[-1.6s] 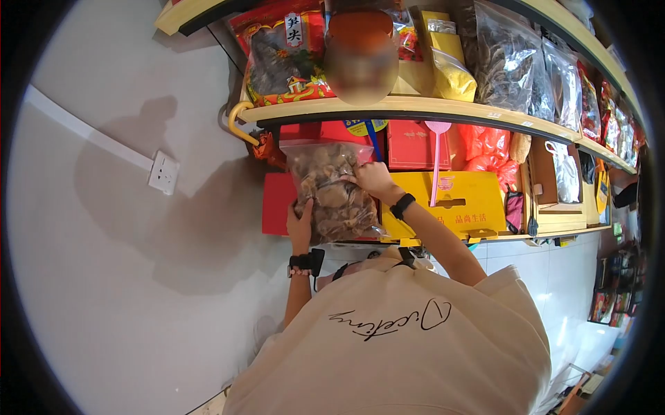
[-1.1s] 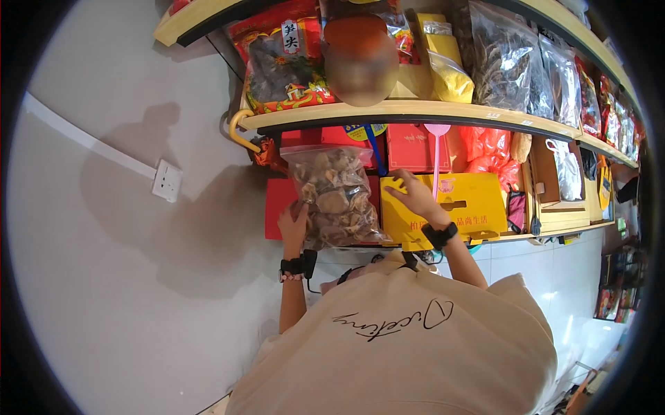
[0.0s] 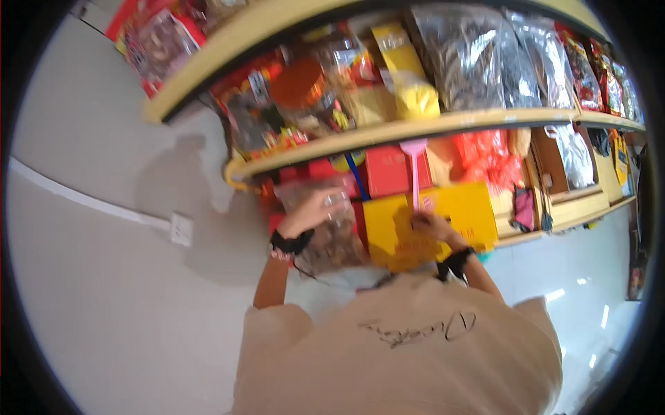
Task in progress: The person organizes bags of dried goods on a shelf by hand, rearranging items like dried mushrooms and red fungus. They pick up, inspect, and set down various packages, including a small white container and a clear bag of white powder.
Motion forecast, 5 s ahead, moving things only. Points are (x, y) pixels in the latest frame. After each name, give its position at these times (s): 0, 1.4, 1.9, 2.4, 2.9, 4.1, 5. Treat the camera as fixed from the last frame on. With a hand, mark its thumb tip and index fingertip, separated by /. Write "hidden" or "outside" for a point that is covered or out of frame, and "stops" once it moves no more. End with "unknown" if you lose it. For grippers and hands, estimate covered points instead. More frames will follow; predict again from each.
clear zip bag of dried mushrooms: hidden outside outside outside outside (191, 16) (375, 178)
left hand: (343, 206)/(341, 193) outside outside outside outside (193, 121)/(170, 101) (356, 270)/(353, 243)
right hand: (414, 225)/(411, 221) outside outside outside outside (250, 8)/outside (418, 240)/(432, 175)

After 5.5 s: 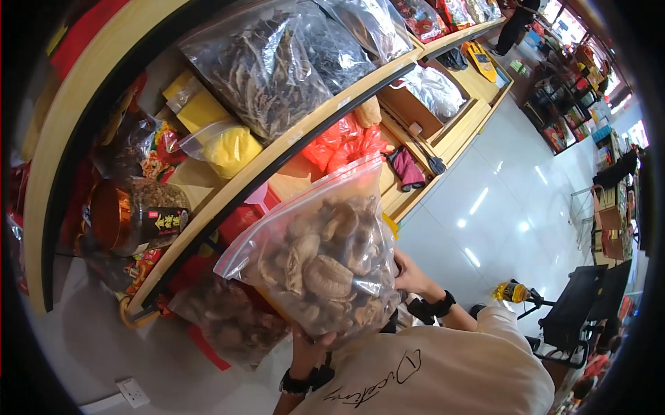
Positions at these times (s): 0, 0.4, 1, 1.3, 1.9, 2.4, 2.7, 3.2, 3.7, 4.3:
clear zip bag of dried mushrooms: (322, 259) (423, 186) (405, 142) (392, 152) (391, 157) (394, 164) stops
left hand: (334, 333)/(312, 308) (426, 265)/(399, 246) (404, 171)/(383, 174) (393, 182)/(372, 189) (402, 204)/(383, 203) (421, 245)/(411, 238) (405, 286)/(393, 276) (351, 347)/(341, 339) (298, 389)/(281, 381) (237, 327)/(227, 321)
right hand: (379, 290)/(373, 243) (450, 224)/(439, 199) (417, 158)/(409, 147) (406, 173)/(403, 161) (409, 172)/(408, 162) (422, 203)/(419, 190) (405, 228)/(400, 213) (381, 342)/(363, 335) (371, 393)/(352, 386) (327, 364)/(302, 346)

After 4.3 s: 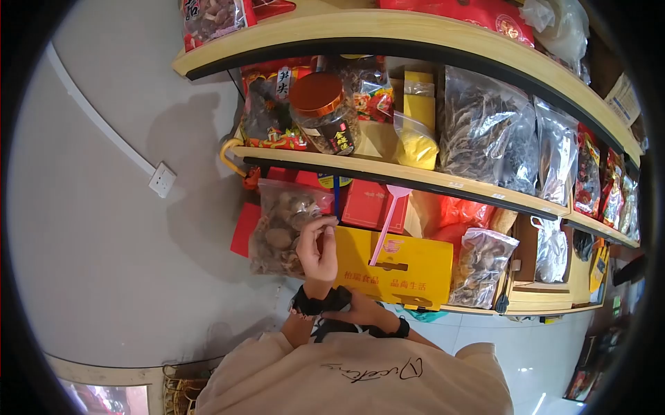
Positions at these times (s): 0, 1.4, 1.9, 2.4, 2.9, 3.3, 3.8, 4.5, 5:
red mushroom package with a food photo: (216, 19) outside outside outside outside (336, 114) (394, 233) (368, 243) (369, 240)
left hand: (328, 230)/(330, 220) (188, 27)/(179, 22) (189, 29)/(183, 27) (185, 30)/(173, 27) (142, 37)/(132, 29) (232, 208)/(230, 169) (313, 275)/(319, 244) (330, 271)/(325, 247) (340, 267)/(329, 245)
right hand: (324, 316)/(326, 290) (235, 1)/outside (233, 3)/(256, 0) (228, 1)/outside outside (372, 202)/(377, 193) (401, 294)/(407, 286) (390, 270)/(396, 265) (394, 263)/(401, 254)

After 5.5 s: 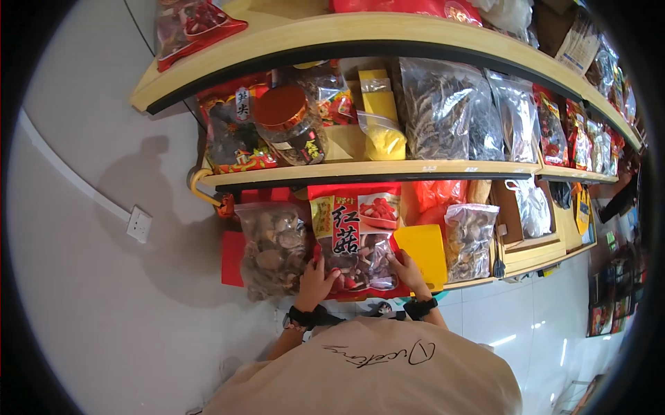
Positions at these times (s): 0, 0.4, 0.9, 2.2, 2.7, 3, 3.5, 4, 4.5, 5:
red mushroom package with a food photo: (359, 239) (349, 240) (315, 240) stops
red and yellow mushroom package with a round emblem: (192, 26) (192, 26) (192, 26) (192, 26) (192, 26) (192, 26) (192, 26) (192, 26) (192, 26) (186, 5)
left hand: (337, 273)/(321, 254) (328, 277)/(318, 256) (286, 279)/(283, 259) (272, 274)/(276, 259) (274, 275)/(279, 262) (275, 276)/(280, 262) (275, 276)/(279, 262) (267, 276)/(272, 266) (141, 198)/(156, 174) (164, 46)/(168, 39)
right hand: (388, 257)/(391, 251) (383, 257)/(399, 243) (300, 278)/(308, 261) (283, 277)/(290, 255) (282, 276)/(287, 255) (282, 276)/(287, 255) (283, 276)/(287, 257) (276, 276)/(284, 259) (163, 210)/(189, 185) (193, 29)/(223, 3)

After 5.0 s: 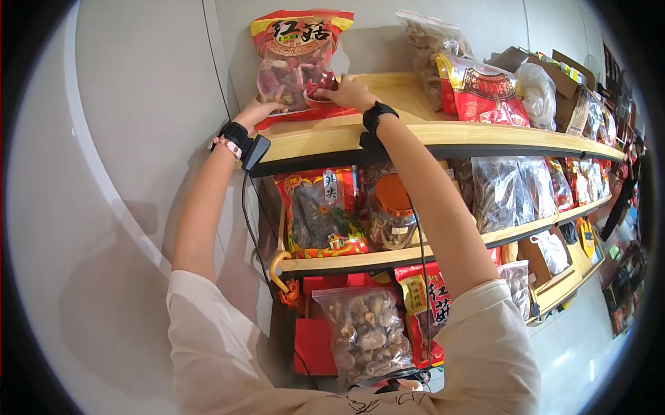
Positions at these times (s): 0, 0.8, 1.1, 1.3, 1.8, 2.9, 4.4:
red and yellow mushroom package with a round emblem: (299, 64) (303, 68) (302, 68) (302, 68) (300, 66) hidden (313, 294)
left hand: (284, 101)/(276, 95) (286, 114)/(280, 115) (283, 116)/(278, 110) (285, 118)/(279, 110) (282, 118)/(261, 106) (249, 158)/(233, 144) (306, 362)/(292, 348)
right hand: (314, 94)/(338, 77) (323, 98)/(343, 99) (322, 98)/(341, 91) (322, 98)/(343, 91) (319, 102)/(341, 93) (360, 109)/(361, 98) (356, 350)/(352, 329)

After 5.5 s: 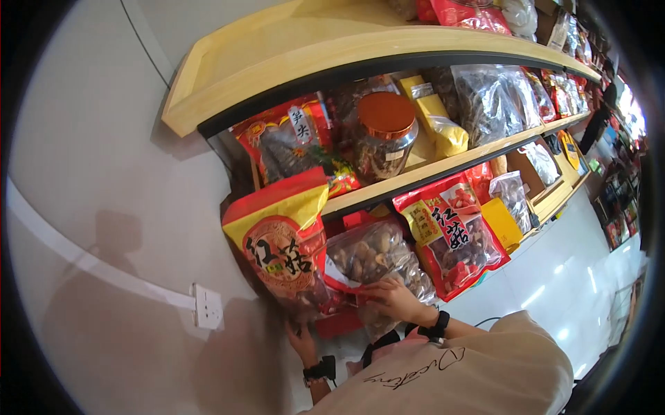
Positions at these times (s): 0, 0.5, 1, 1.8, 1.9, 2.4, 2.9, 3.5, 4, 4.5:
left hand: (304, 321)/(289, 316) (326, 312)/(320, 305) (271, 313)/(237, 309) (467, 281)/(457, 265) (474, 279)/(466, 263) (473, 269)/(460, 255) (462, 272)/(452, 253) (464, 270)/(451, 255) stops
right hand: (370, 304)/(362, 293) (382, 314)/(372, 305) (407, 311)/(400, 303) (472, 284)/(468, 274) (478, 282)/(474, 270) (483, 279)/(479, 270) (469, 270)/(465, 249) (470, 265)/(460, 249) (462, 264)/(457, 245) (465, 260)/(460, 243)

